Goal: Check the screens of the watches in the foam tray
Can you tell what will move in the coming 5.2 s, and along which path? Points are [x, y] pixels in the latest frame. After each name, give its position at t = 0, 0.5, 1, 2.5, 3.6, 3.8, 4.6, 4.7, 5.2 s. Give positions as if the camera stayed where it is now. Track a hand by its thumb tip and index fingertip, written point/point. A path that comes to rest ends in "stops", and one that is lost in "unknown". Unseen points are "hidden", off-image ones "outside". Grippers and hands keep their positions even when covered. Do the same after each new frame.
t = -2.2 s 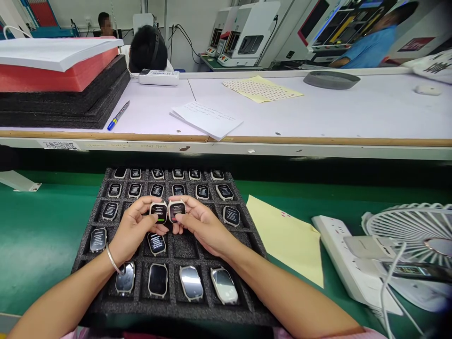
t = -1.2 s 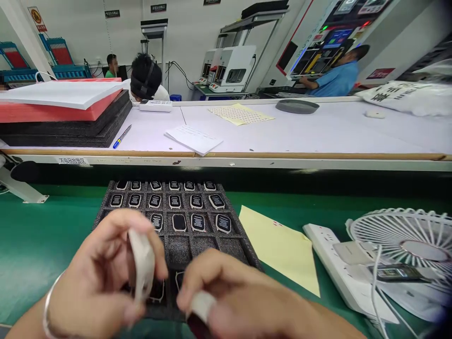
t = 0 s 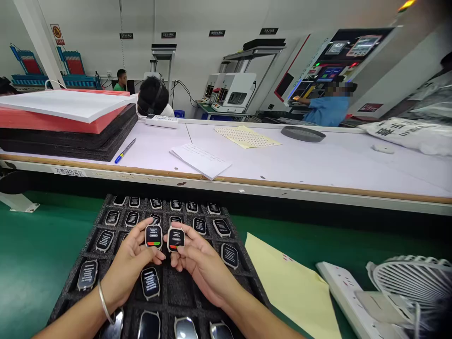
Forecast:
silver square smartwatch: [153, 236] [154, 238] [153, 237] [153, 239] [157, 243] [157, 241] [147, 120] [145, 111] [152, 73]
silver square smartwatch: [176, 239] [175, 239] [174, 238] [173, 240] [177, 241] [176, 241] [197, 105] [197, 95] [218, 63]
left hand: [161, 245]/[154, 219] [161, 246]/[156, 221] [160, 246]/[155, 219] [162, 249]/[156, 224] [157, 249]/[161, 228] [157, 248]/[159, 225] [164, 147]/[153, 82] [162, 138]/[151, 66] [170, 107]/[157, 13]
right hand: [175, 246]/[171, 224] [176, 248]/[172, 226] [175, 250]/[170, 225] [173, 251]/[168, 226] [173, 253]/[171, 230] [173, 246]/[170, 228] [198, 130]/[194, 77] [199, 123]/[196, 64] [212, 100]/[211, 29]

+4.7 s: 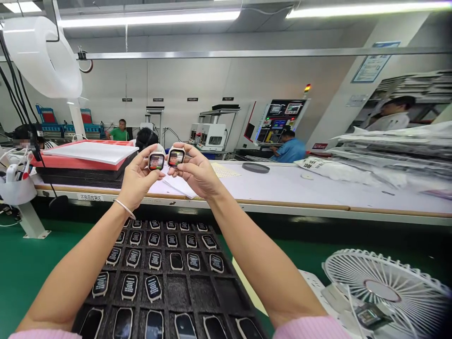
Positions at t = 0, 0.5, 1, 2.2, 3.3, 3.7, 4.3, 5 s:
silver square smartwatch: [156, 162] [159, 150] [162, 137] [157, 230] [160, 240] stops
silver square smartwatch: [176, 157] [181, 150] [185, 138] [173, 231] [174, 239] stops
left hand: [164, 173]/[158, 146] [166, 161]/[160, 133] [170, 148]/[163, 118] [163, 235]/[160, 217] [163, 240]/[162, 229] [162, 238]/[161, 231] [159, 234]/[159, 230] [157, 234]/[159, 231]
right hand: [177, 167]/[175, 146] [180, 161]/[178, 139] [184, 149]/[183, 126] [174, 237]/[169, 221] [175, 246]/[171, 231] stops

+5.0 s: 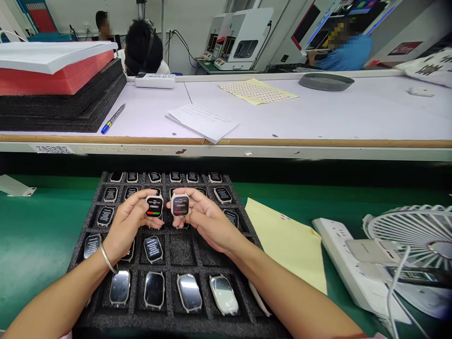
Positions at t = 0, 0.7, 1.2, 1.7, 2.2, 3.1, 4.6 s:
left hand: [151, 200]/[154, 192] [151, 200]/[154, 193] [152, 201]/[156, 193] [155, 206]/[156, 193] [164, 218]/[158, 193] [161, 211]/[159, 200] [160, 214]/[156, 196]

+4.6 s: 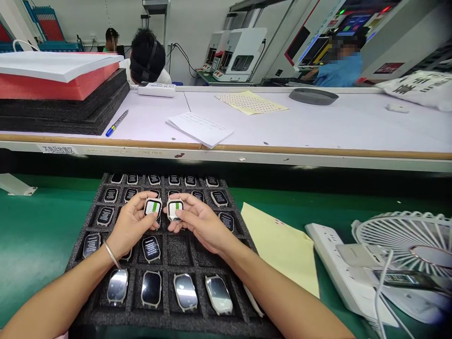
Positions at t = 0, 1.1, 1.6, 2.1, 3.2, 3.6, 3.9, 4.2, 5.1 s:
left hand: [159, 214]/[156, 197] [156, 211]/[153, 196] [156, 210]/[154, 198] [158, 204]/[153, 201] [155, 203]/[153, 198] [159, 213]/[154, 191] [159, 215]/[156, 193] [159, 208]/[156, 195] [157, 208]/[157, 196]
right hand: [173, 211]/[170, 199] [175, 208]/[170, 198] [174, 210]/[171, 200] [178, 202]/[170, 201] [177, 203]/[173, 200] [174, 216]/[174, 194] [178, 203]/[173, 196] [175, 211]/[173, 195] [178, 204]/[176, 194]

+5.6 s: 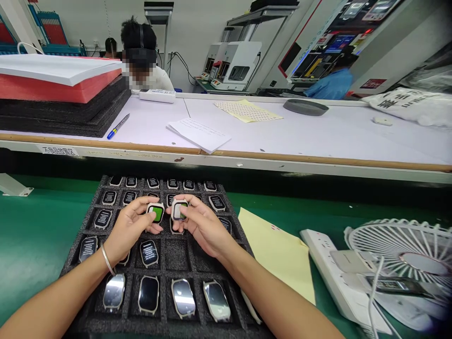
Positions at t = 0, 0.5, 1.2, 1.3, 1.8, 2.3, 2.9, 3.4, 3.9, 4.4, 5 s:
silver square smartwatch: [155, 213] [154, 208] [156, 210] [156, 208] [156, 208] [155, 208] [151, 208] [178, 258] [178, 253] stops
silver square smartwatch: [179, 210] [181, 208] [184, 208] [183, 208] [184, 208] [182, 209] [180, 210] [211, 253] [208, 256] [206, 259] [206, 259]
silver square smartwatch: hidden hidden hidden hidden hidden hidden hidden hidden [78, 298] [68, 286] [149, 202]
silver square smartwatch: [114, 291] [114, 291] [114, 291] [114, 291] [114, 291] [114, 291] [114, 291] [114, 291] [114, 291] [110, 294] [174, 202]
left hand: [158, 212]/[157, 201] [158, 215]/[156, 194] [157, 219]/[159, 196] [157, 218]/[158, 196] [157, 218]/[158, 196] [153, 210]/[156, 195] [162, 222]/[155, 197] [181, 271]/[181, 248] [99, 266]/[91, 259] [76, 286]/[71, 284] [163, 209]/[159, 194]
right hand: [178, 207]/[175, 200] [175, 215]/[176, 198] [177, 210]/[179, 200] [175, 214]/[179, 200] [177, 210]/[179, 200] [186, 208]/[177, 197] [186, 212]/[176, 199] [211, 264]/[199, 238] [181, 277]/[169, 265] [102, 314]/[111, 290] [178, 205]/[170, 190]

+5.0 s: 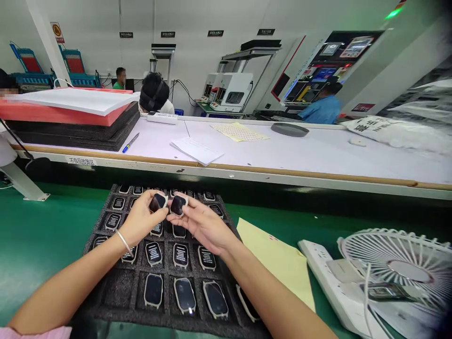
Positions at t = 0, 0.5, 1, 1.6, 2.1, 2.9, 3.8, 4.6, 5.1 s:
silver square smartwatch: [158, 202] [155, 211] [154, 212] [155, 214] [156, 213] [156, 212] [156, 213] [161, 210] [164, 213]
silver square smartwatch: [178, 204] [173, 212] [171, 214] [172, 214] [172, 215] [173, 215] [172, 215] [182, 210] [180, 212]
left hand: [169, 209]/[166, 197] [162, 216]/[161, 203] [161, 217]/[161, 203] [162, 218]/[162, 204] [162, 219]/[162, 204] [163, 218]/[163, 204] [164, 218]/[163, 204] [163, 202]/[161, 199] [164, 207]/[164, 203]
right hand: [182, 205]/[175, 194] [176, 215]/[169, 202] [176, 218]/[167, 204] [177, 219]/[167, 205] [177, 220]/[167, 205] [177, 221]/[167, 206] [177, 220]/[167, 206] [186, 205]/[178, 201] [180, 213]/[176, 202]

